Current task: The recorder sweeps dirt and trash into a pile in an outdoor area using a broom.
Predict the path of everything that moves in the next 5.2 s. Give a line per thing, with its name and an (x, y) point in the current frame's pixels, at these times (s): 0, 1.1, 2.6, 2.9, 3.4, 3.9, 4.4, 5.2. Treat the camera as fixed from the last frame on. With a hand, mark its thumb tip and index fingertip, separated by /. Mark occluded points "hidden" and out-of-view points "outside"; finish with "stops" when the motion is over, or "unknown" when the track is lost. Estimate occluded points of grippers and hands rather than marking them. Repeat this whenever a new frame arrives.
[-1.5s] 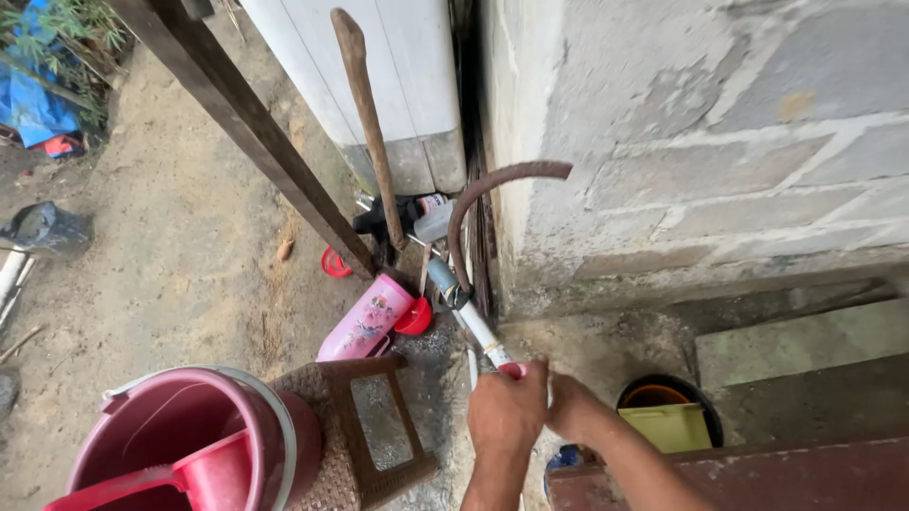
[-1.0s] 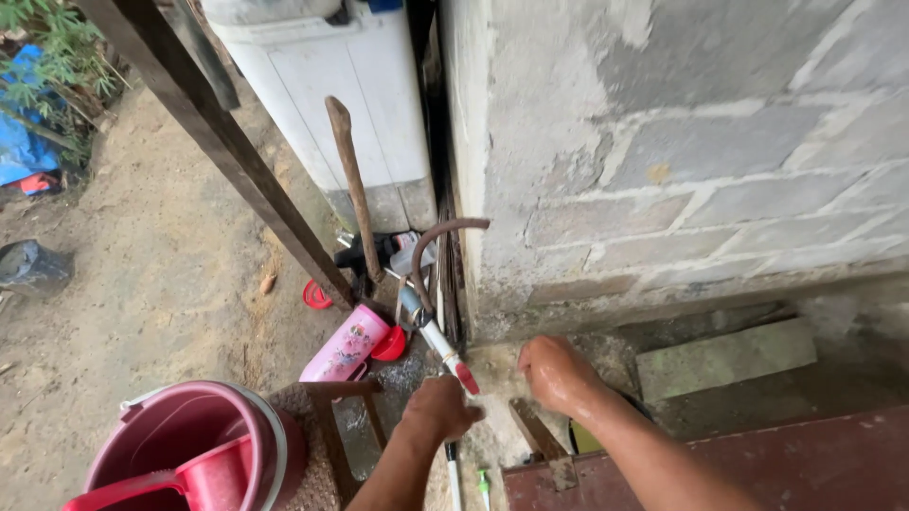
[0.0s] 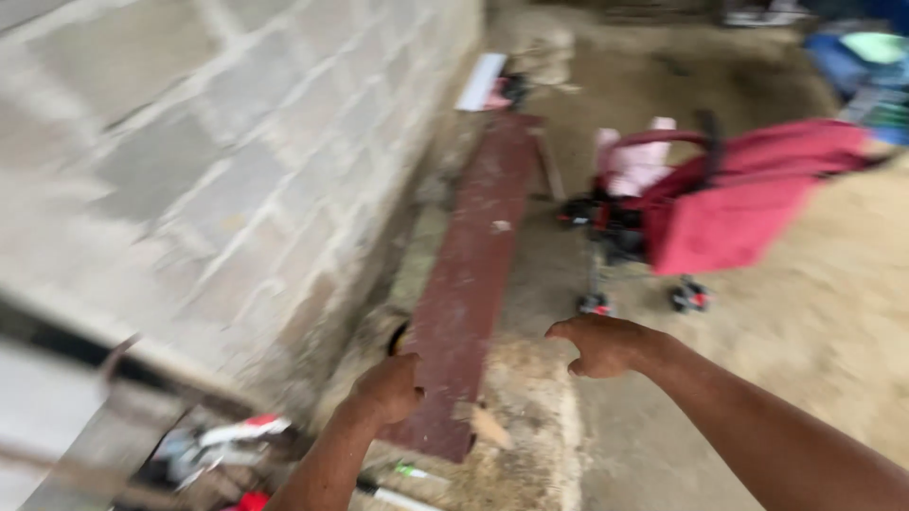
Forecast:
left hand: (421, 396)/(413, 360) (535, 317)/(545, 305) (812, 105)/(830, 96) (887, 81)/(908, 75) outside outside outside outside
right hand: (572, 373)/(552, 335) (713, 468)/(713, 444) outside outside outside outside outside outside

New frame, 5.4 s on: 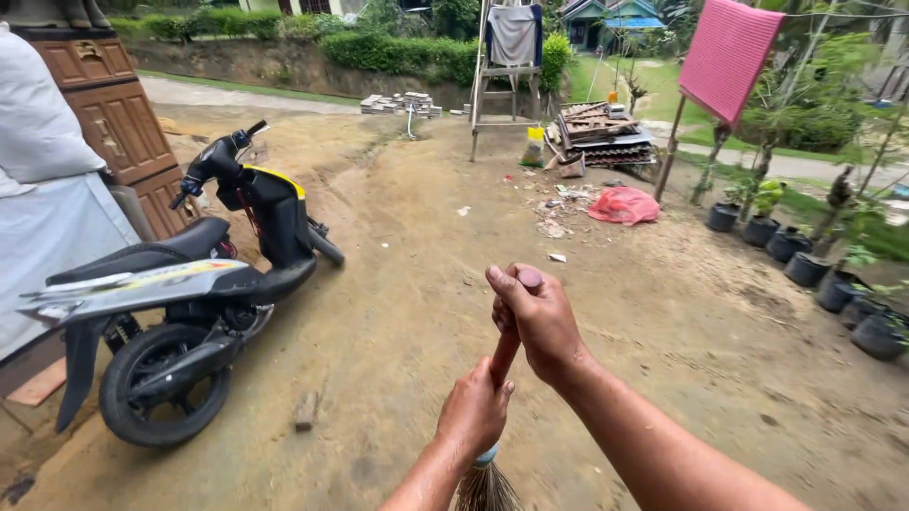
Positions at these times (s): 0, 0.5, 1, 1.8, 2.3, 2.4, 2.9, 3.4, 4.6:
stick broom with red handle: (494, 383) (409, 234) (377, 176) (383, 135) (365, 138) (362, 145) (388, 180) (419, 139) (448, 144)
left hand: (512, 383)/(495, 376) (414, 224)/(413, 217) (382, 175)/(380, 173) (375, 123)/(374, 111) (345, 133)/(341, 128) (344, 134)/(340, 130) (346, 141)/(345, 140) (362, 135)/(363, 134) (395, 122)/(397, 121)
right hand: (493, 272)/(509, 302) (393, 142)/(400, 151) (369, 102)/(370, 88) (403, 107)/(404, 111) (387, 119)/(386, 123) (379, 125)/(377, 129) (398, 152)/(389, 158) (413, 121)/(420, 123) (451, 129)/(454, 134)

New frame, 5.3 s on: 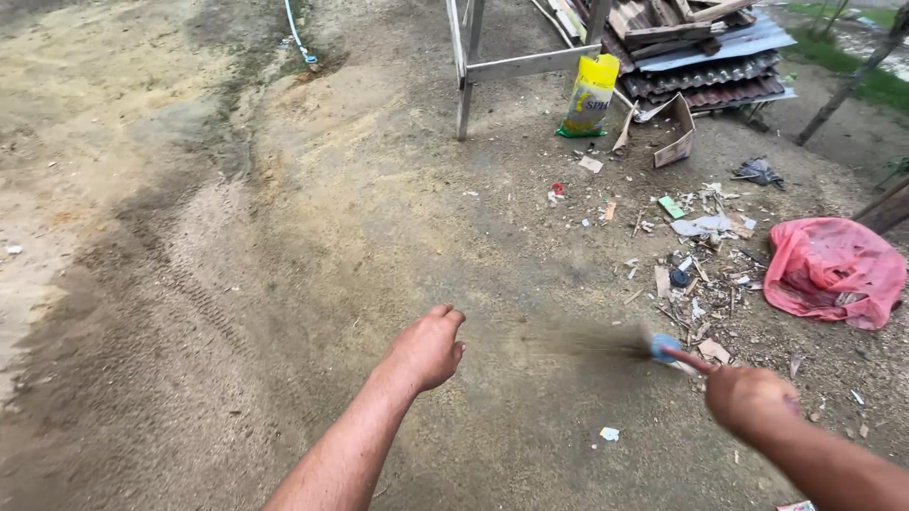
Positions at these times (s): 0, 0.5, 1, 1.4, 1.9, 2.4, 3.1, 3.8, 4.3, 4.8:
stick broom with red handle: (679, 355) (589, 241) (680, 270) (634, 161) (464, 67) (493, 51) outside (482, 36) (540, 11) (552, 54)
crumpled white paper scrap: (686, 368) (877, 380) hidden hidden hidden hidden hidden hidden hidden hidden
left hand: (458, 347)/(459, 318) (482, 291)/(484, 264) (504, 250)/(502, 230) (487, 181)/(487, 163) (402, 122)/(403, 112) (381, 73)/(384, 64) (368, 6)/(366, 2) outside outside outside
right hand: (724, 385)/(740, 387) (652, 273)/(666, 293) (682, 268)/(717, 277) (655, 165)/(686, 166) (502, 81)/(491, 78) (480, 49)/(522, 40) outside (515, 28)/(502, 35) (566, 6)/(568, 16) (570, 80)/(579, 79)

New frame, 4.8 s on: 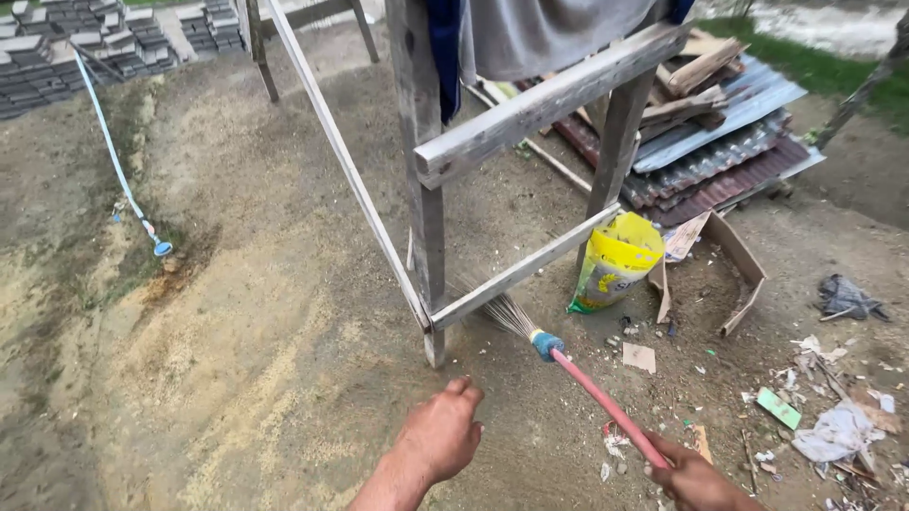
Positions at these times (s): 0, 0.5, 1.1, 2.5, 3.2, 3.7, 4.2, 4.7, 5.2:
stick broom with red handle: (575, 372) (649, 337) (726, 210) (540, 241) (528, 213) (513, 202) (544, 241) (541, 219) (673, 252)
left hand: (474, 432)/(473, 400) (496, 396)/(505, 366) (521, 339)/(524, 305) (454, 312)/(464, 294) (451, 312)/(456, 290) (445, 306)/(453, 287) (427, 328)/(433, 311) (446, 312)/(453, 287) (573, 348)/(581, 322)
right hand: (650, 476)/(648, 436) (808, 370)/(757, 345) outside (566, 254)/(554, 236) (556, 227)/(521, 207) (500, 211)/(551, 197) (558, 255)/(555, 241) (598, 221)/(603, 222) (815, 293)/(784, 285)

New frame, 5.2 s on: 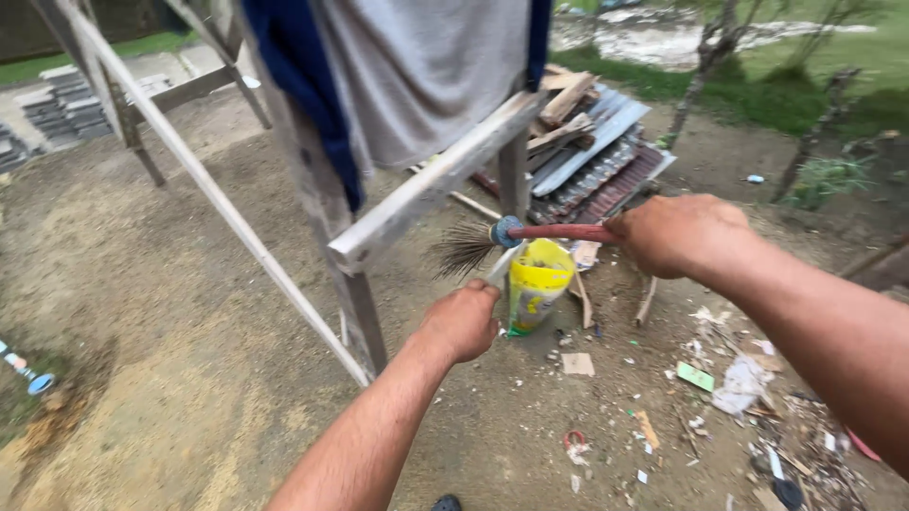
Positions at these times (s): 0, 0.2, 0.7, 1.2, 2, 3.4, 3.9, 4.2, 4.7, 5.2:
stick broom with red handle: (540, 231) (645, 261) (735, 377) (625, 362) (528, 359) (568, 360) (533, 413) (601, 416) (553, 325) (645, 413)
left hand: (490, 324)/(492, 302) (567, 347)/(565, 319) (599, 358)/(601, 331) (518, 376)/(528, 350) (452, 488)/(448, 461) (421, 441)/(422, 409) (436, 440)/(431, 409) (457, 433)/(452, 399) (446, 421)/(449, 389) (468, 388)/(473, 362)
right hand: (628, 239)/(614, 239) (803, 275)/(750, 255) outside/(861, 378) (698, 413)/(684, 400) (582, 400)/(572, 381) (619, 355)/(620, 353) (593, 452)/(584, 431) (684, 434)/(653, 419) (602, 362)/(612, 366) (713, 433)/(680, 414)

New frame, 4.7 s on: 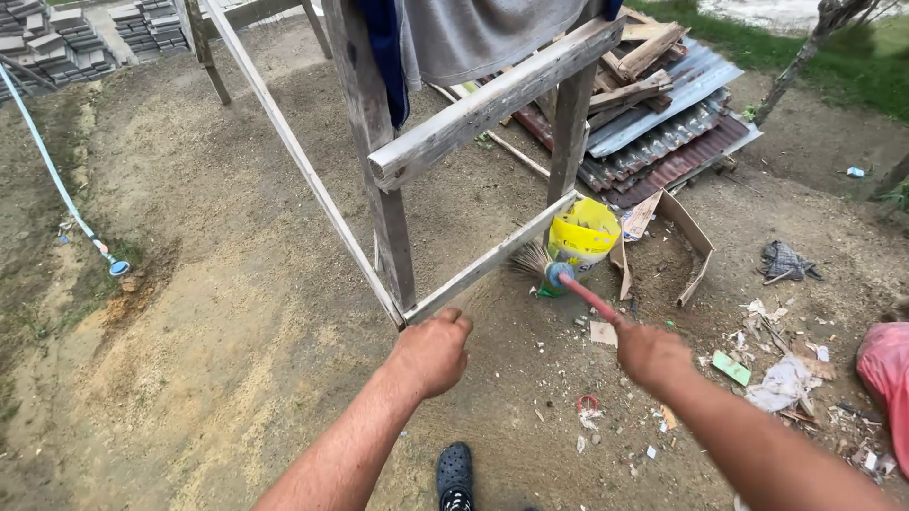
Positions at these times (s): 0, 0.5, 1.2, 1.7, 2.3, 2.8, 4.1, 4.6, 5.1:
stick broom with red handle: (577, 288) (654, 387) (559, 404) outside (607, 437) outside outside outside outside
left hand: (453, 353)/(461, 326) (479, 328)/(489, 306) (521, 374)/(533, 349) (571, 430)/(578, 401) (569, 438)/(580, 405) (535, 433)/(547, 406) outside outside outside
right hand: (619, 331)/(630, 338) (720, 417)/(691, 395) (649, 471)/(625, 444) outside outside/(677, 493) outside outside outside outside

